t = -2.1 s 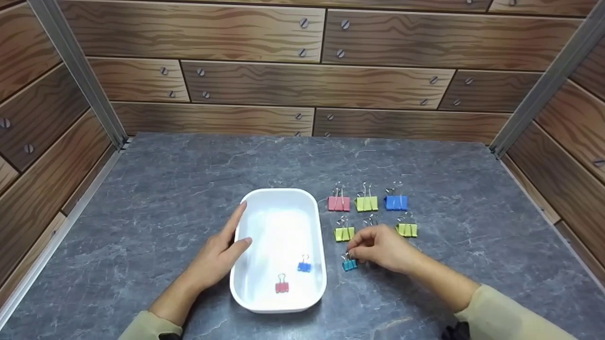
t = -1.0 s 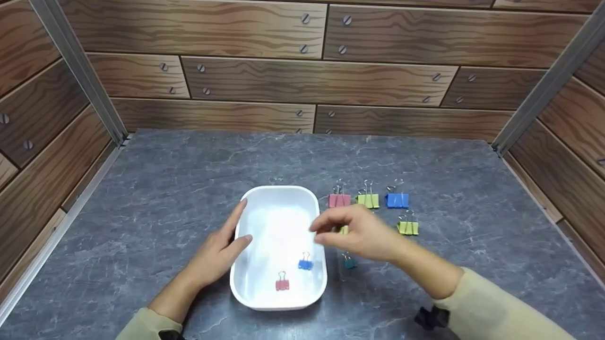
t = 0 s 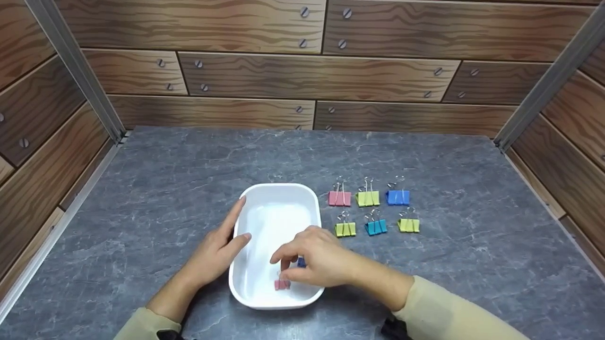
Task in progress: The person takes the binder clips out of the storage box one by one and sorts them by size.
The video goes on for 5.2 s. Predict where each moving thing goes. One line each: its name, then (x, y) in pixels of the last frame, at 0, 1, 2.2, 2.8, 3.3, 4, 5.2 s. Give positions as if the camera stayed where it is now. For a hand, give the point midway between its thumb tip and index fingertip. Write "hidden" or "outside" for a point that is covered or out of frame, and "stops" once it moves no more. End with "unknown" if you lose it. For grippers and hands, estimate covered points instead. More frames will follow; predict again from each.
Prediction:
small pink binder clip: (282, 284) (280, 282) (286, 258) (351, 233) (377, 249) (384, 258) (383, 259)
right hand: (287, 271) (288, 284) (298, 254) (359, 229) (383, 243) (389, 252) (388, 252)

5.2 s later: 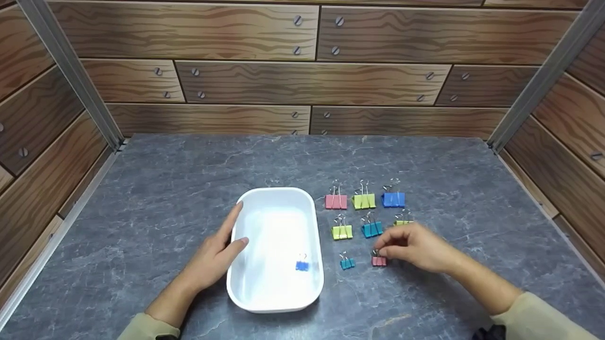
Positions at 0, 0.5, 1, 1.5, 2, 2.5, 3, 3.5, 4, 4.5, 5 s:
right hand: (384, 253) (384, 253) (392, 237) (360, 230) (314, 238) (305, 253) (305, 260) stops

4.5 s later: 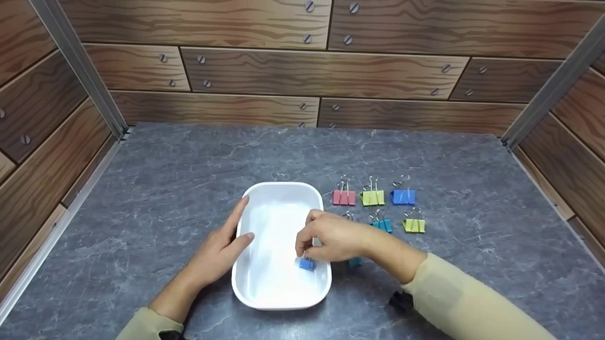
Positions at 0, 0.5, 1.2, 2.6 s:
small blue binder clip: (306, 263) (303, 262) (305, 227) hidden
right hand: (311, 259) (309, 257) (317, 222) unknown

